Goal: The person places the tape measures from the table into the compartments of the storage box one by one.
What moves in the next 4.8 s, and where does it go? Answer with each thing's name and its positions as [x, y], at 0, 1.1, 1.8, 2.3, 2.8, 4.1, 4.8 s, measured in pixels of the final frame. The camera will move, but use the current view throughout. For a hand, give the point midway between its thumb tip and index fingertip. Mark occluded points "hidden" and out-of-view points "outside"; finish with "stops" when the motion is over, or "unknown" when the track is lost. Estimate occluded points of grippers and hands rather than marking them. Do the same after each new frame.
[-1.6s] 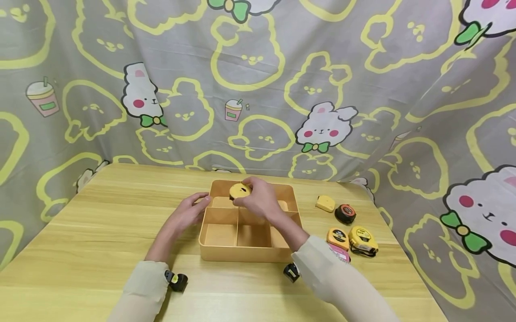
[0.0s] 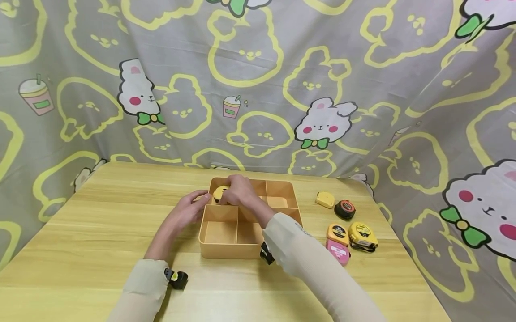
right hand: [221, 196] [221, 198] [222, 193] [222, 193] [222, 193] [230, 197] [245, 196]

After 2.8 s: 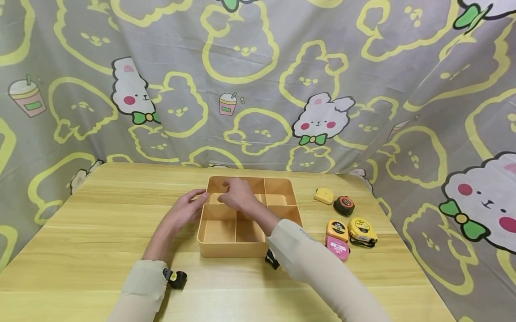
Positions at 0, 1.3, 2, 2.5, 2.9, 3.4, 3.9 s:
right hand: [220, 192] [228, 196] [243, 194] [254, 193] [262, 191] [274, 190] [278, 190]

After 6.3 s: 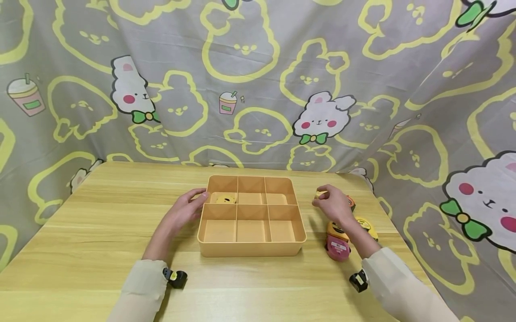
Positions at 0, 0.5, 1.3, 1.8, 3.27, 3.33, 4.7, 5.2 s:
orange-yellow tape measure with round black label: [337, 230] [337, 230] [337, 230] [336, 228] [325, 223] [324, 223] [322, 220] [321, 219]
right hand: [317, 196] [327, 204] [332, 218] [332, 226] [321, 219] stops

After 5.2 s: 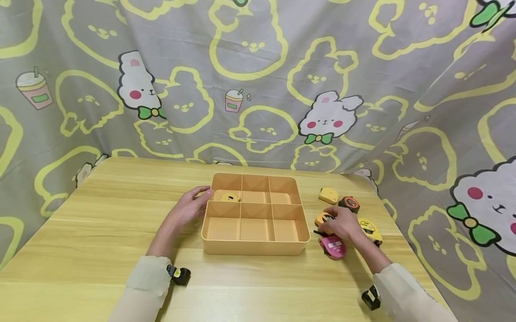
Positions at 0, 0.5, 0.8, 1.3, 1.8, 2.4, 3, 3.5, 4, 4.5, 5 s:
orange-yellow tape measure with round black label: [326, 220] [325, 214] [325, 212] [323, 206] [319, 203] [313, 198] [306, 196] [288, 195] [276, 193] [274, 183] [279, 184]
right hand: [323, 221] [323, 214] [323, 210] [321, 205] [318, 201] [312, 197] [303, 195] [285, 196] [272, 195] [271, 185] [277, 185]

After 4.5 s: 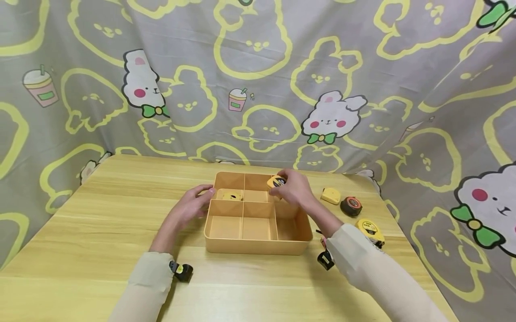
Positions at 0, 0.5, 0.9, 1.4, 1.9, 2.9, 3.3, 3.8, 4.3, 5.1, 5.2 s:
orange-yellow tape measure with round black label: [277, 182] [281, 183] [282, 188] [281, 190] [281, 191] [279, 192] [280, 193] hidden hidden [284, 199] [284, 199]
right hand: [274, 184] [280, 185] [281, 189] [280, 191] [280, 193] [279, 195] [279, 196] [279, 194] [279, 194] [292, 191] [296, 190]

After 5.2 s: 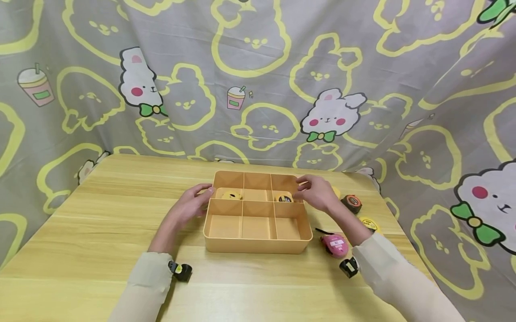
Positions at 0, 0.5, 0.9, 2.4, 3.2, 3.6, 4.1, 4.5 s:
pink tape measure: [336, 244] [336, 244] [336, 244] [333, 243] [333, 243] [332, 239] [332, 226] [331, 216]
right hand: [295, 189] [314, 193] [319, 200] [331, 245] [333, 250] [332, 247] [332, 232] [329, 221]

